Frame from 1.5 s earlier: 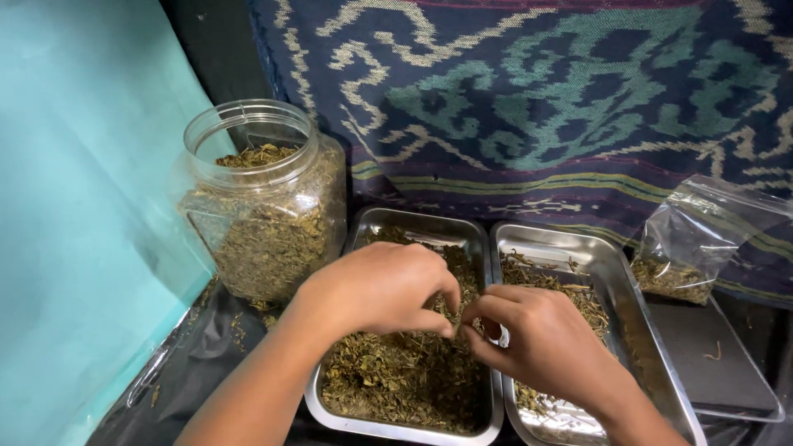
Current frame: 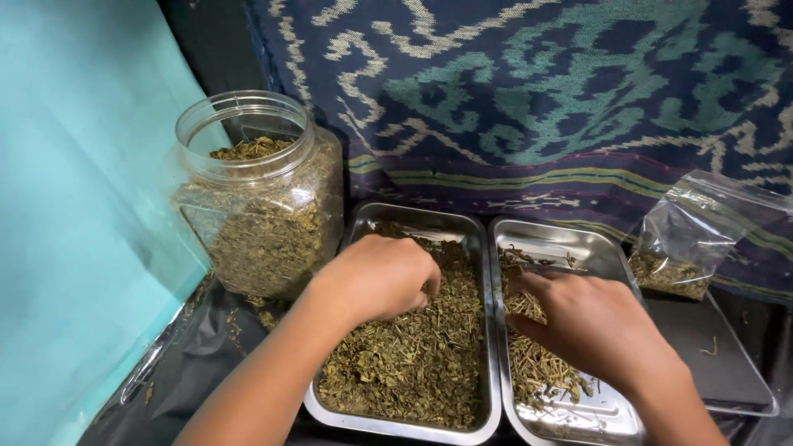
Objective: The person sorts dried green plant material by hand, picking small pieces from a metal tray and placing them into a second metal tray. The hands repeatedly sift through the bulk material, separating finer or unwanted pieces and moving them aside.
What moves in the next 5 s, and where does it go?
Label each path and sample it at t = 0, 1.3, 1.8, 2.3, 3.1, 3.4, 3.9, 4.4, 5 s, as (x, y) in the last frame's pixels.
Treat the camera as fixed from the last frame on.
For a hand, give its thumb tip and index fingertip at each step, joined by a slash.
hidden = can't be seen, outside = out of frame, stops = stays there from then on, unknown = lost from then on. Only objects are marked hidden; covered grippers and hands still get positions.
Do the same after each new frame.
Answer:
dried green plant material: (409, 337) (408, 355) (411, 335) (412, 336) (409, 332) (412, 333) (408, 354) (407, 330) (409, 331)
left hand: (419, 303)/(429, 300) (463, 316)/(456, 315) (386, 293)/(388, 305) (398, 305)/(395, 305) (376, 269)/(381, 290) (395, 324)/(383, 299) (467, 318)/(459, 314) (385, 272)/(399, 289) (419, 304)/(409, 292)
right hand: (510, 324)/(514, 281) (474, 324)/(474, 317) (517, 316)/(515, 316) (498, 326)/(500, 302) (537, 314)/(552, 329) (522, 327)/(517, 296) (473, 336)/(478, 324) (530, 315)/(521, 276) (504, 330)/(537, 333)

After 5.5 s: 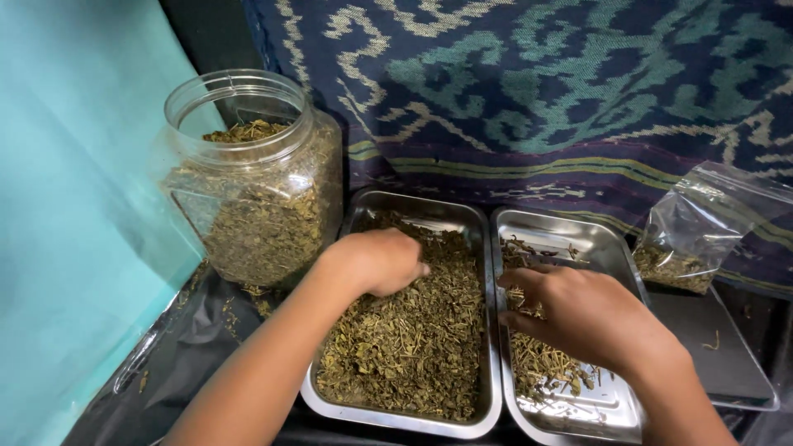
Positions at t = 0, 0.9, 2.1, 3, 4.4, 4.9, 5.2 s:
dried green plant material: (406, 320) (403, 324) (391, 333) (393, 330) (388, 331) (397, 323) (408, 319)
left hand: (430, 274)/(395, 284) (447, 204)/(460, 172) (447, 203)/(452, 162) (447, 210)/(450, 168) (448, 226)/(450, 180) (423, 243)/(418, 229) (399, 281)/(395, 270)
right hand: (505, 321)/(502, 287) (402, 243)/(402, 231) (420, 317)/(412, 293) (514, 297)/(527, 302) (440, 373)/(404, 342) (432, 279)/(425, 259) (498, 265)/(477, 234)

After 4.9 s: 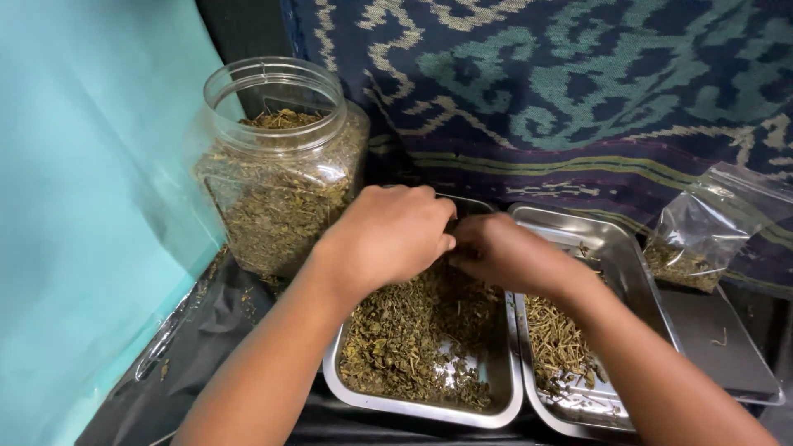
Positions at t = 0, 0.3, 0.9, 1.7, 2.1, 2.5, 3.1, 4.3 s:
dried green plant material: (421, 312) (427, 311) (428, 307) (424, 310) (426, 313) (416, 311) (387, 324) (423, 322)
left hand: (447, 234)/(439, 221) (414, 274)/(410, 263) (434, 261)/(422, 263) (405, 269)/(408, 259) (415, 281)/(413, 278) (403, 253)/(407, 252) (408, 245)/(407, 251) (442, 262)/(436, 256)
right hand: (450, 271)/(443, 252) (521, 257)/(498, 227) (492, 303)/(483, 281) (546, 287)/(579, 306) (475, 313)/(473, 295) (450, 319)/(451, 313) (402, 319)/(397, 307) (476, 326)/(485, 311)

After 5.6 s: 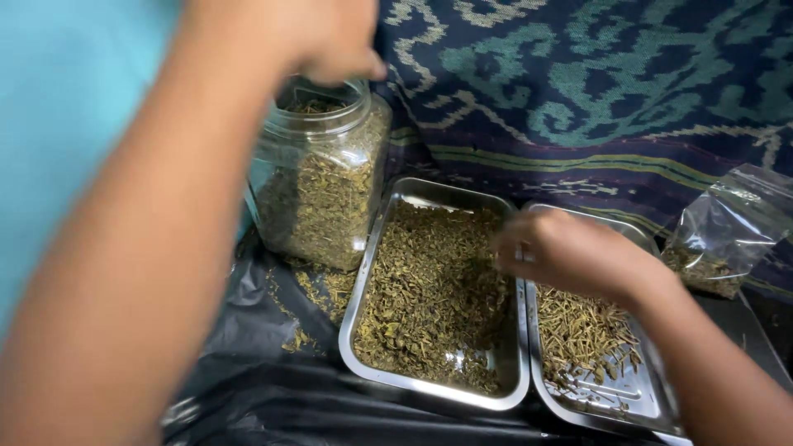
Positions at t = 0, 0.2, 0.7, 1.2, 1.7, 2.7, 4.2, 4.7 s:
dried green plant material: (436, 295) (434, 300) (435, 314) (437, 301) (438, 307) (437, 296) (446, 298) (446, 298)
left hand: (414, 76)/(377, 54) (414, 110)/(416, 126) (461, 213)/(457, 228) (414, 265)/(407, 277) (453, 264)/(454, 265) (445, 240)/(441, 255) (379, 67)/(379, 65) (523, 202)/(478, 207)
right hand: (500, 272)/(491, 260) (443, 220)/(426, 215) (439, 227)/(438, 221) (483, 279)/(468, 276) (516, 285)/(506, 277) (509, 280)/(502, 273) (500, 247)/(501, 245) (507, 228)/(518, 222)

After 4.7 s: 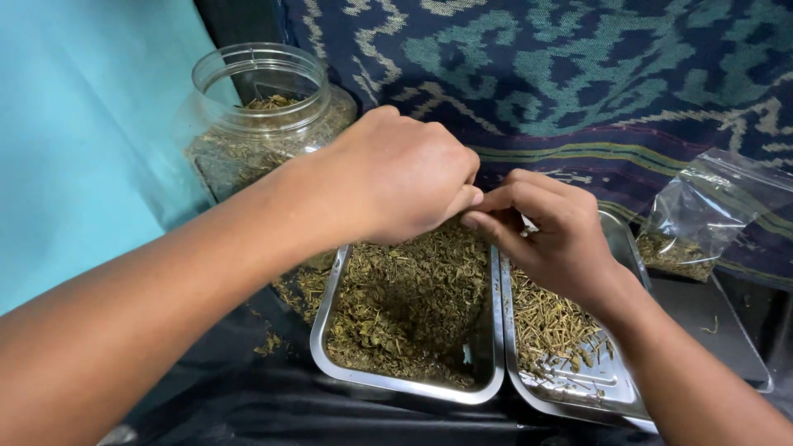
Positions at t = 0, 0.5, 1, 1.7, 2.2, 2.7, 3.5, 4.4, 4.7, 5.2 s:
dried green plant material: (411, 297) (411, 297) (394, 306) (408, 291) (404, 292) (406, 293) (405, 293) (411, 296) (409, 299) (408, 308)
left hand: (482, 194)/(440, 201) (427, 150)/(370, 153) (397, 45)/(390, 31) (405, 247)/(393, 264) (403, 237)/(405, 243) (396, 235)/(398, 242) (382, 244)/(371, 260) (413, 278)/(385, 267) (444, 269)/(426, 246) (420, 269)/(425, 282)
right hand: (468, 221)/(479, 215) (450, 240)/(456, 237) (397, 330)/(367, 277) (461, 265)/(435, 244) (446, 312)/(431, 291) (464, 263)/(447, 235) (442, 260)/(432, 255) (530, 225)/(506, 237) (564, 241)/(544, 254) (564, 289)/(542, 258)

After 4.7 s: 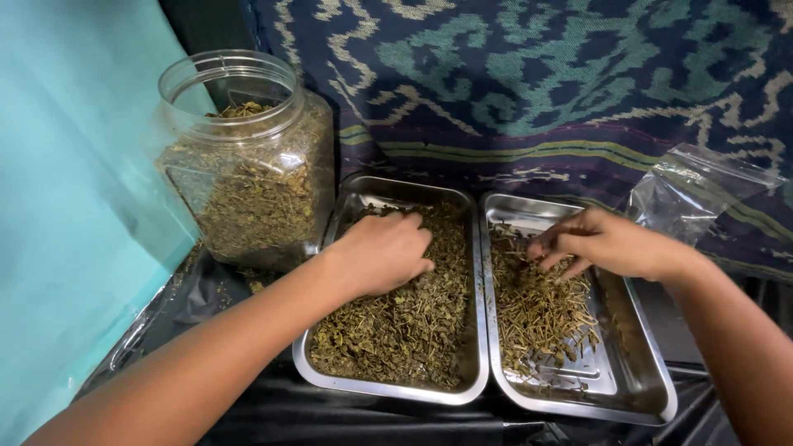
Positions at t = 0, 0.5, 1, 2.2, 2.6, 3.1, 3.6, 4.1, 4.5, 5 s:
dried green plant material: (396, 305) (396, 314) (396, 311) (398, 300) (398, 288) (393, 302) (394, 289) (392, 301) (406, 300) (404, 293)
left hand: (431, 273)/(413, 250) (407, 274)/(413, 286) (406, 269)/(411, 283) (415, 209)/(404, 212) (430, 218)/(397, 240) (403, 249)/(386, 255) (420, 213)/(399, 233) (437, 179)/(407, 219) (397, 355)/(403, 245) (401, 281)/(403, 240)
right hand: (548, 240)/(529, 255) (550, 289)/(528, 258) (543, 280)/(531, 267) (415, 211)/(428, 221) (429, 224)/(428, 236) (424, 330)/(402, 247) (421, 265)/(407, 228) (444, 237)/(419, 205) (440, 358)/(402, 255) (433, 281)/(410, 228)

